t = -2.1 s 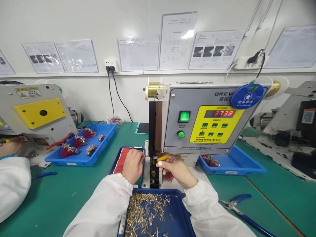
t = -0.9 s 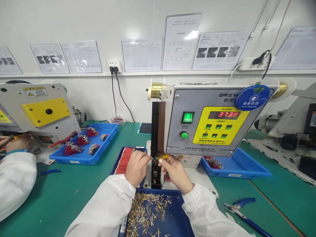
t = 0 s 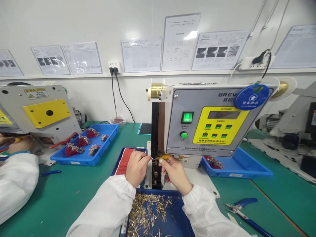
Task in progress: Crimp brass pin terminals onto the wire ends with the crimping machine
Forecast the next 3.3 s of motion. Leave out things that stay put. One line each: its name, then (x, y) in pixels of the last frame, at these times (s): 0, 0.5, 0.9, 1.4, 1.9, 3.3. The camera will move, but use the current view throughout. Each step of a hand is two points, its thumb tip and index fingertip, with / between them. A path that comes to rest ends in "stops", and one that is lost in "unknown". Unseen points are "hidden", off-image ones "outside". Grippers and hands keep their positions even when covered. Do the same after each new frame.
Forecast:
brass pin terminal: (157, 159) (157, 159) (157, 159) (157, 160) (157, 160) (174, 168)
set of short thin wires: (153, 159) (152, 159) (153, 158) (153, 159) (153, 159) (168, 168)
right hand: (159, 158)/(162, 163) (159, 158)/(161, 162) (160, 158)/(162, 163) (159, 158)/(161, 163) (159, 159)/(160, 163) (177, 164)/(179, 168)

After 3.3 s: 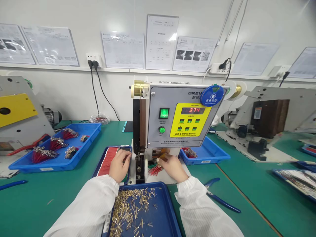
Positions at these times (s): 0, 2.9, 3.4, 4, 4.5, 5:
bundle of crimped red, green and black wires: (156, 170) hidden hidden (190, 153) stops
left hand: (130, 155)/(132, 155) (132, 155)/(131, 153) (132, 153)/(130, 151) (115, 157)/(115, 158) (113, 154)/(115, 154) (108, 156)/(110, 157)

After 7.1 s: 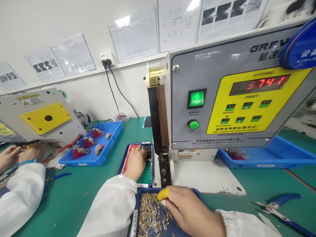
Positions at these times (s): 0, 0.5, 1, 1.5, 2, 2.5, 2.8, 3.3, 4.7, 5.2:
brass pin terminal: (160, 201) (164, 184) (162, 164) (163, 157) (163, 157) (163, 156) (163, 156) (163, 156) (162, 155) (189, 164)
set of short thin wires: (142, 148) (147, 151) (152, 153) (156, 155) (157, 155) (157, 154) (157, 155) (157, 156) (157, 155) (181, 162)
left hand: (143, 153)/(146, 157) (144, 152)/(147, 154) (148, 153)/(152, 154) (150, 156)/(156, 154) (150, 156)/(156, 155) (149, 156)/(155, 154) (150, 156)/(156, 155) (151, 157)/(156, 156) (153, 157)/(156, 155) (154, 156)/(156, 158)
right hand: (165, 199)/(164, 205) (167, 183)/(170, 191) (165, 162)/(167, 163) (166, 155)/(169, 161) (165, 154)/(169, 160) (165, 154)/(169, 160) (165, 154)/(169, 160) (166, 155)/(169, 160) (165, 154)/(170, 161) (196, 164)/(198, 168)

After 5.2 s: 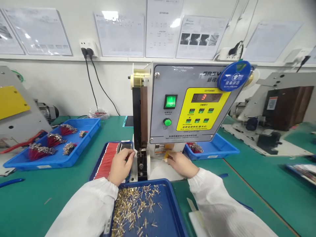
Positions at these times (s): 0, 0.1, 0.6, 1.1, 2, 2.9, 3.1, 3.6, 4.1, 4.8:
right hand: (168, 159)/(169, 162) (166, 160)/(168, 163) (166, 160)/(168, 164) (144, 206)/(148, 203) (145, 191)/(148, 194) (152, 201)/(154, 202) (152, 196)/(155, 198) (156, 202)/(156, 202) (151, 200)/(154, 201) (147, 192)/(148, 199)

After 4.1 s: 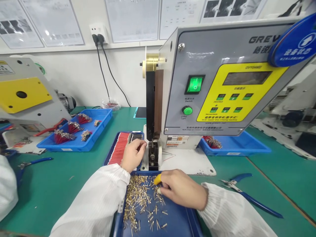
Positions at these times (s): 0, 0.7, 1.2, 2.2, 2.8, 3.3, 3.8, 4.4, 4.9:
brass pin terminal: (156, 186) (154, 184) (156, 185) (156, 184) (156, 184) (156, 184) (157, 183) (150, 165) (155, 175)
left hand: (145, 144)/(146, 145) (141, 141)/(143, 142) (118, 141)/(120, 142) (131, 142)/(132, 145) (133, 147)/(134, 150) (133, 141)/(136, 143) stops
right hand: (161, 189)/(165, 190) (158, 181)/(158, 187) (155, 184)/(167, 190) (156, 184)/(167, 188) (156, 183)/(167, 189) (156, 184)/(167, 190) (157, 184)/(168, 189) (151, 169)/(153, 167) (156, 178)/(156, 170)

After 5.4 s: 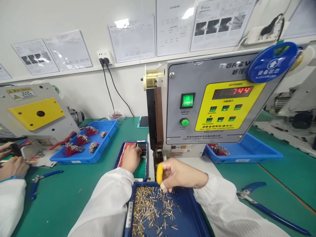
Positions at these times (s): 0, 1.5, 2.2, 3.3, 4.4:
brass pin terminal: (160, 186) (160, 153) (157, 152) stops
set of short thin wires: (137, 145) (149, 150) (151, 151) stops
left hand: (139, 151)/(141, 154) (145, 150)/(148, 151) (145, 152)/(151, 151) stops
right hand: (160, 190)/(160, 183) (163, 152)/(165, 156) (159, 153)/(162, 156) stops

